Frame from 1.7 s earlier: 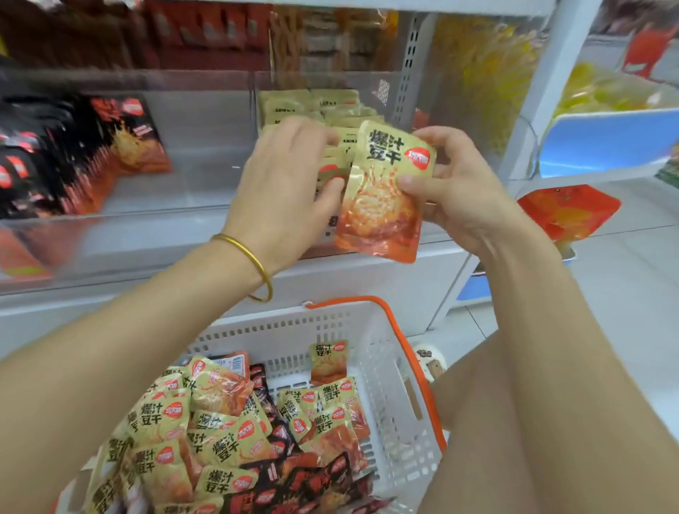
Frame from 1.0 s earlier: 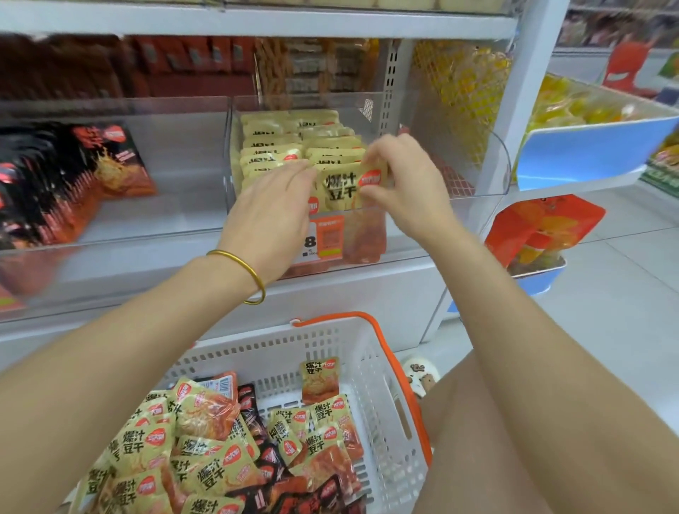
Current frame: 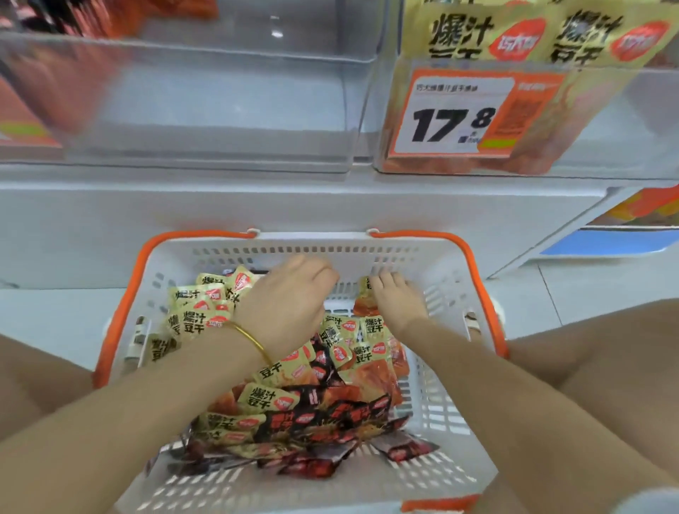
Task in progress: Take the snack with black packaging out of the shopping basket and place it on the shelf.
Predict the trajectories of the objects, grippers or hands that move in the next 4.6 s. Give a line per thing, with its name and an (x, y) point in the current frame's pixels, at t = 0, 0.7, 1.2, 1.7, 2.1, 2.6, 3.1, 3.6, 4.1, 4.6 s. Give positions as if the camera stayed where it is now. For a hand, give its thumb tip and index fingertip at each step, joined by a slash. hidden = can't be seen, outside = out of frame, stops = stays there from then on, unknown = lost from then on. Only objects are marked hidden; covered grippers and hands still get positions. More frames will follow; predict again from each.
yellow dried tofu snack packet: (367, 298) (346, 312) outside (625, 38) (566, 70) (579, 69) stops
black dried tofu snack packet: hidden hidden hidden hidden hidden hidden hidden (305, 306) (208, 216) outside
left hand: (310, 300)/(325, 287) (347, 289)/(347, 267) outside outside (547, 24)/outside (523, 41)/outside (240, 294)/(249, 274) (237, 286)/(244, 267) (189, 178)/(170, 132) outside
right hand: (397, 302)/(374, 270) (343, 297)/(350, 287) outside outside (626, 32)/outside (605, 77)/outside (326, 302)/(320, 296) (312, 294)/(314, 303) (204, 218)/(185, 179) outside

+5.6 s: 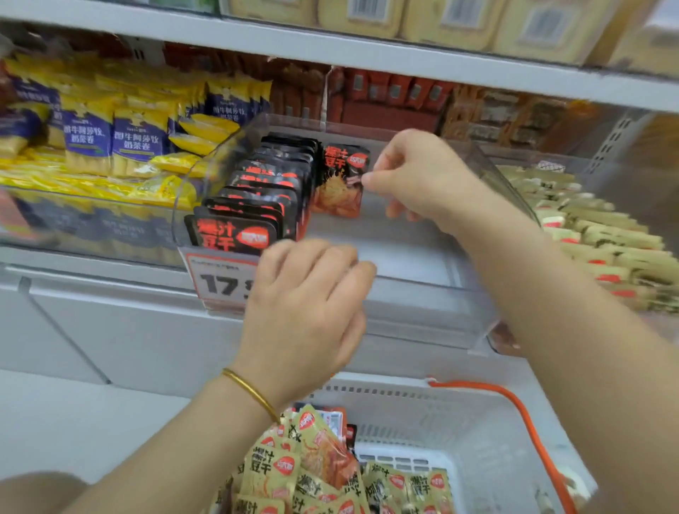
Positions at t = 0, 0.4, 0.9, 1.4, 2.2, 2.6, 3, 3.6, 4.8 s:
black dried tofu snack packet: hidden hidden outside (417, 457) (348, 191) (347, 188) stops
black dried tofu snack packet: hidden hidden hidden hidden hidden hidden hidden outside (405, 262)
left hand: (348, 279)/(355, 259) (390, 468)/(373, 461) (377, 464)/(377, 446) (397, 431)/(395, 396) (311, 229)/(302, 228) (310, 224)/(302, 225) (340, 246)/(344, 236) (392, 462)/(393, 450) (355, 216)/(350, 226)
right hand: (369, 173)/(379, 175) (414, 505)/(428, 513) (405, 512)/outside (417, 468)/(398, 439) (349, 194)/(356, 183) unknown

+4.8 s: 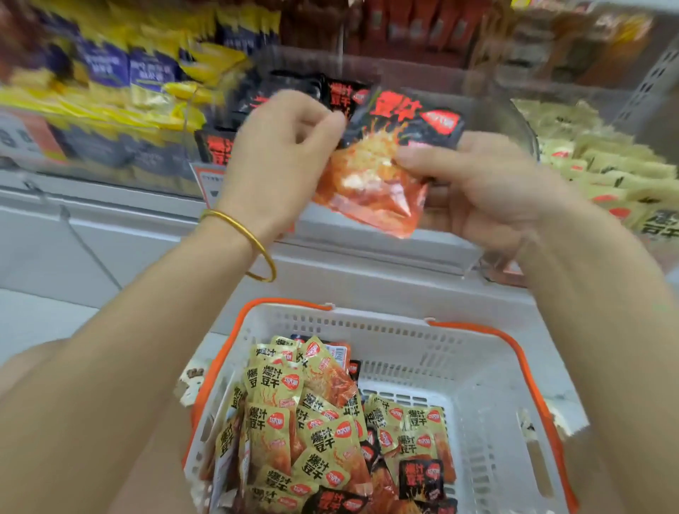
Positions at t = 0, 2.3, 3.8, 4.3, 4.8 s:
black dried tofu snack packet: hidden (390, 512) (389, 80) (350, 121) (344, 119)
left hand: (341, 113)/(338, 126) (378, 374)/(376, 371) (331, 64)/(325, 63) (309, 131)/(298, 149) (332, 143)/(331, 140)
right hand: (388, 166)/(388, 157) (414, 482)/(402, 490) (383, 87)/(385, 75) (359, 126)/(367, 125) (364, 111)/(376, 103)

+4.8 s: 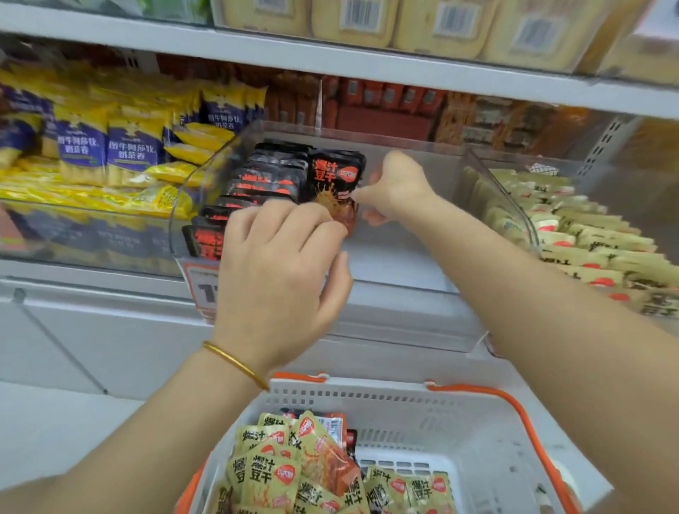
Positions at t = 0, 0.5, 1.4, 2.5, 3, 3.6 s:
black dried tofu snack packet: hidden outside (438, 439) (334, 198) (359, 220) hidden
left hand: (342, 252)/(338, 244) (394, 490)/(385, 479) (421, 393)/(433, 398) (311, 228)/(298, 230) (409, 441)/(395, 433) (404, 500)/(405, 487)
right hand: (361, 197)/(375, 193) outside (443, 407)/(440, 396) (327, 222)/(344, 223) (429, 409)/(444, 411) outside

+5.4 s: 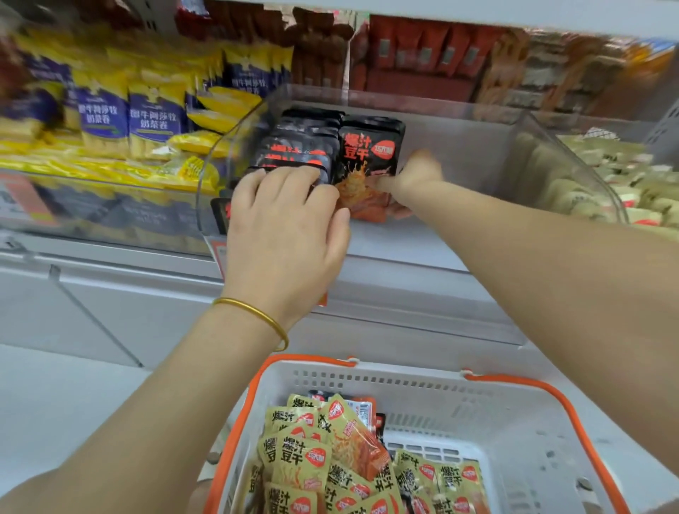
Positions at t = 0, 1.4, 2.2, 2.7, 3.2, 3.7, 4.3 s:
black dried tofu snack packet: (366, 173) hidden (405, 214) hidden hidden hidden hidden
black dried tofu snack packet: hidden outside (481, 424) (378, 186) (370, 174) (387, 195) hidden
left hand: (338, 208)/(326, 207) (434, 487)/(428, 480) (452, 365)/(432, 366) (347, 220)/(335, 211) (348, 215)/(336, 214) (441, 450)/(424, 441) (416, 459)/(408, 449)
right hand: (365, 179)/(395, 183) outside (485, 437)/(462, 409) (371, 207)/(392, 189) (362, 197)/(383, 199) (468, 430)/(478, 430) outside

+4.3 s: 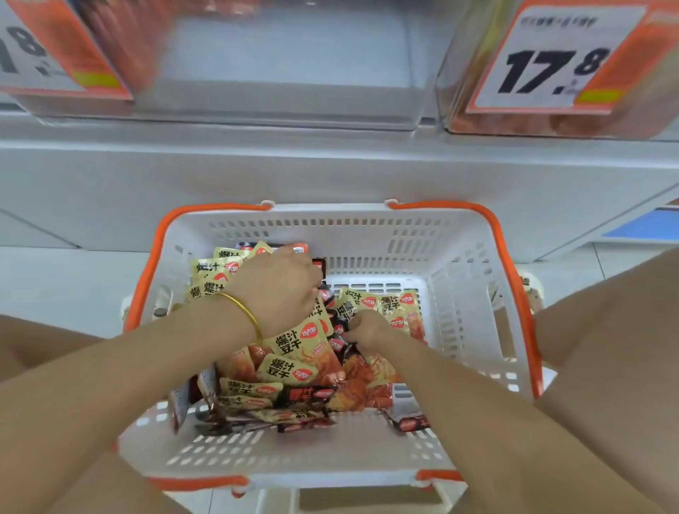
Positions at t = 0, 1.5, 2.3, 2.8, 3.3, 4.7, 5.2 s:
black dried tofu snack packet: (344, 346) outside outside outside hidden hidden hidden
black dried tofu snack packet: hidden hidden hidden (338, 341) (340, 322) outside outside
left hand: (320, 280)/(319, 276) outside outside (289, 251)/(289, 249) (301, 254)/(304, 252) outside outside
right hand: (343, 338)/(355, 346) outside outside (351, 328)/(356, 338) (345, 320)/(353, 319) outside outside

